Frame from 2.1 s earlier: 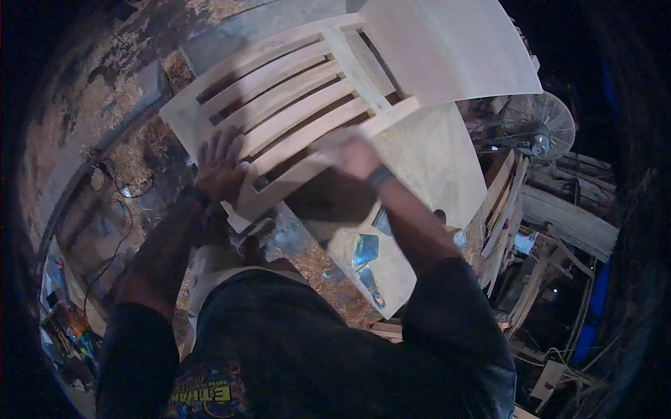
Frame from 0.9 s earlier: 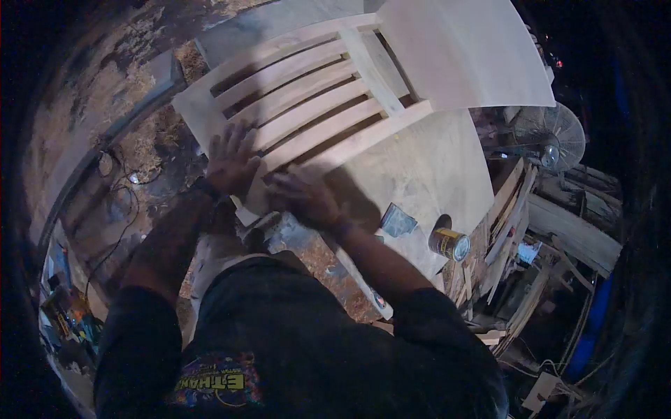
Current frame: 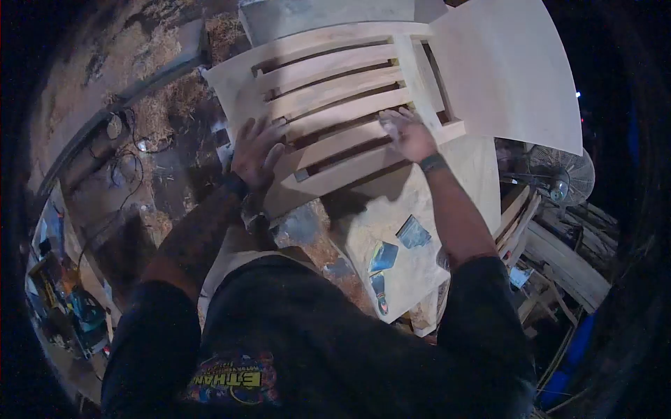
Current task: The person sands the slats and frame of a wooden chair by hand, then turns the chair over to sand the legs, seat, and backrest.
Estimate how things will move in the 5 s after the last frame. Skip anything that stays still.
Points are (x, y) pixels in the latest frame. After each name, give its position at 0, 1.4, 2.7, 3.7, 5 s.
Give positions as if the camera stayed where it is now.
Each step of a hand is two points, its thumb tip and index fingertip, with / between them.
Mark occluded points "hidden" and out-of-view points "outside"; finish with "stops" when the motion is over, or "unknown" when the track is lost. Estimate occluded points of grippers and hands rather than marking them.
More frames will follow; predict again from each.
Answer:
folded piece of sandpaper: (390, 126) (310, 156) (404, 118) (304, 162) (310, 127)
left hand: (279, 150)/(284, 131) (279, 148)/(283, 129) (273, 70)/(271, 44) stops
right hand: (383, 137)/(371, 123) (309, 164)/(304, 153) (390, 129)/(386, 112) (319, 163)/(307, 152) (320, 132)/(314, 116)

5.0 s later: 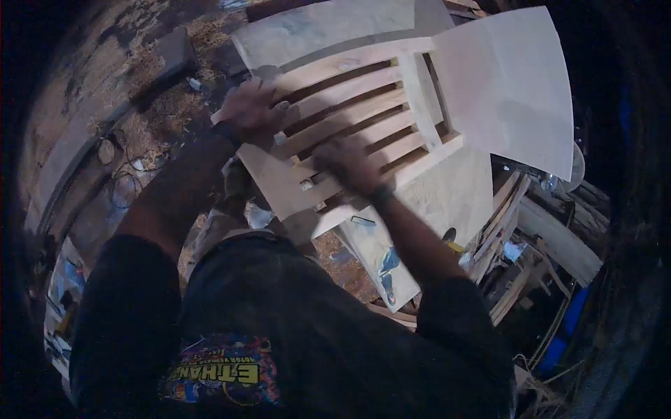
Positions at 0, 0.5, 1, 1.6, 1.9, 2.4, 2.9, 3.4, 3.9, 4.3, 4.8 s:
folded piece of sandpaper: (322, 159) (317, 162) (340, 150) (314, 162) (336, 151) (365, 135) (396, 124) (365, 111) (315, 133) (316, 131) (361, 108)
right hand: (332, 164)/(326, 149) (323, 168)/(314, 155) (325, 174)/(318, 156) (334, 166)/(322, 151) (348, 153)/(341, 138) (364, 142)/(356, 125) (388, 134)/(383, 120) (358, 122)/(351, 105) (315, 153)/(311, 130) (320, 138)/(307, 124) (358, 113)/(348, 110)

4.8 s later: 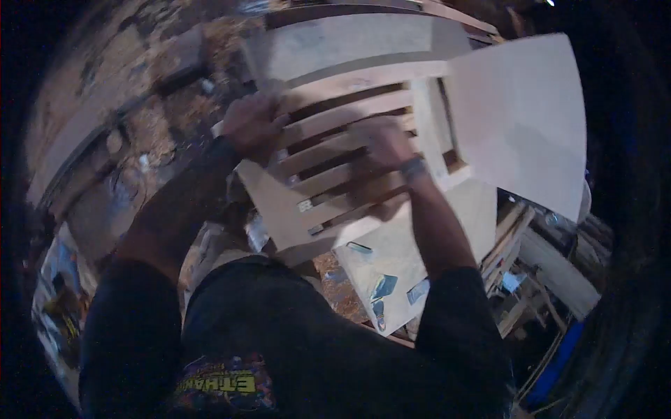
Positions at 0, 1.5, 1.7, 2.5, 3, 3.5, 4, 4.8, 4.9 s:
folded piece of sandpaper: (367, 132) (345, 149) (312, 155) (367, 105) (313, 124) (274, 146) (310, 140) (293, 136) (369, 106)
left hand: (286, 122)/(285, 100) (281, 114)/(275, 98) (283, 116)/(280, 96) (247, 114)/(248, 111) (246, 113)/(247, 110) (249, 112)/(252, 110) (246, 113)/(249, 108) stops
right hand: (363, 137)/(353, 133) (323, 170)/(325, 143) (302, 182)/(302, 151) (357, 130)/(355, 112) (306, 135)/(304, 126) (274, 149)/(267, 133) (320, 146)/(303, 125) (309, 140)/(307, 128) (368, 110)/(364, 101)

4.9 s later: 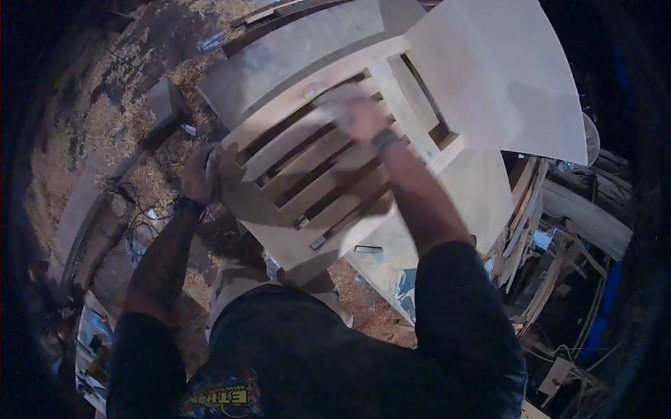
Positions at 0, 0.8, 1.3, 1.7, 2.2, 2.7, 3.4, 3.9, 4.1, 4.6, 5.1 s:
folded piece of sandpaper: (331, 108) (256, 170) (327, 115) (334, 146) (395, 96) (305, 234) (241, 188) (294, 127) (271, 116) (296, 105) (352, 71)
left hand: (215, 154)/(216, 147) (218, 153)/(220, 146) (216, 155)/(219, 148) (219, 155)/(221, 149) (220, 155)/(218, 147) (251, 269)/(258, 258) (226, 202)/(254, 167) (280, 128)/(296, 141) (245, 130)/(258, 149) (275, 100)/(284, 122) (312, 76)/(320, 90)
right hand: (332, 112)/(326, 103) (273, 161)/(267, 153) (319, 128)/(316, 119) (329, 156)/(322, 143) (391, 101)/(394, 93) (315, 224)/(301, 220) (238, 214)/(253, 191) (338, 229)/(369, 236) (337, 225)/(371, 238) (338, 221)/(368, 234) (336, 219)/(365, 234)

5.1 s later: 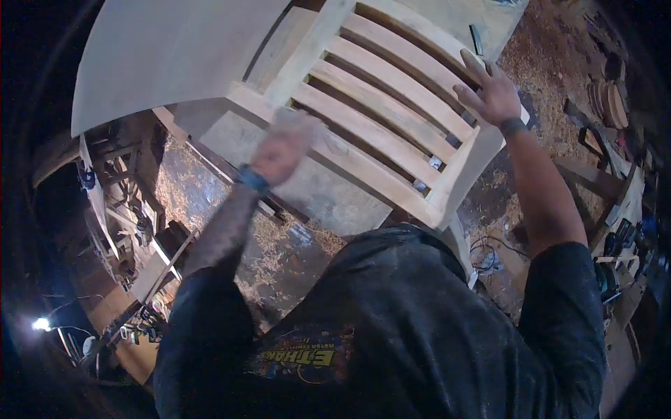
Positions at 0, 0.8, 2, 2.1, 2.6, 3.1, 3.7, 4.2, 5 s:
folded piece of sandpaper: (295, 123) (296, 132) (372, 169) (348, 149) (316, 123) (349, 153) (351, 155) (358, 162) (410, 189)
left hand: (319, 157)/(329, 141) (322, 155)/(327, 139) (380, 187)/(387, 174) (359, 173)/(367, 161) (329, 139)/(332, 132) (357, 173)/(368, 163) (352, 188)/(364, 169) (373, 194)/(387, 175) (408, 207)/(419, 196)
right hand: (458, 88)/(465, 53) (459, 90)/(465, 54) (459, 88)/(467, 54) (459, 89)/(467, 54) (459, 88)/(465, 57) (430, 133)/(429, 101) (430, 133)/(431, 100) unknown

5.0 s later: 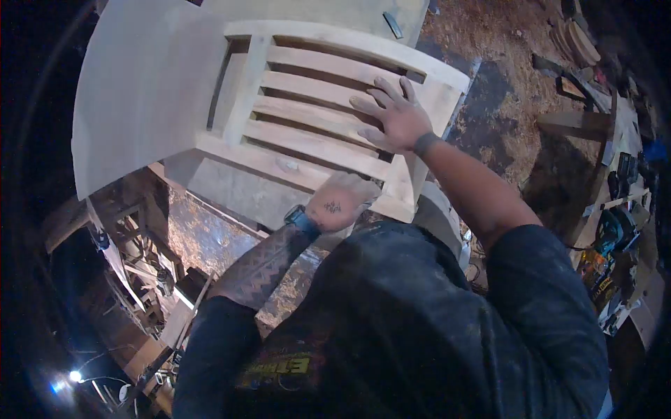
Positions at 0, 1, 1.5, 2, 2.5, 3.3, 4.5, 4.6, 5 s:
folded piece of sandpaper: (359, 186) (332, 151) (275, 127) (281, 128) (282, 128) (372, 160) (297, 110) (313, 114) (310, 115)
left hand: (360, 204)/(371, 191) (331, 171)/(343, 157) (285, 141)/(291, 130) (288, 140)/(295, 130) (292, 144)/(298, 132) (377, 173)/(382, 163) (305, 122)/(316, 107) (322, 129)/(332, 114) (323, 131)/(332, 114)
right hand: (363, 130)/(357, 100) (367, 124)/(357, 101) (364, 123)/(355, 100) (365, 123)/(355, 99) (376, 121)/(357, 100) (371, 117)/(359, 102) (418, 139)/(424, 137) stops

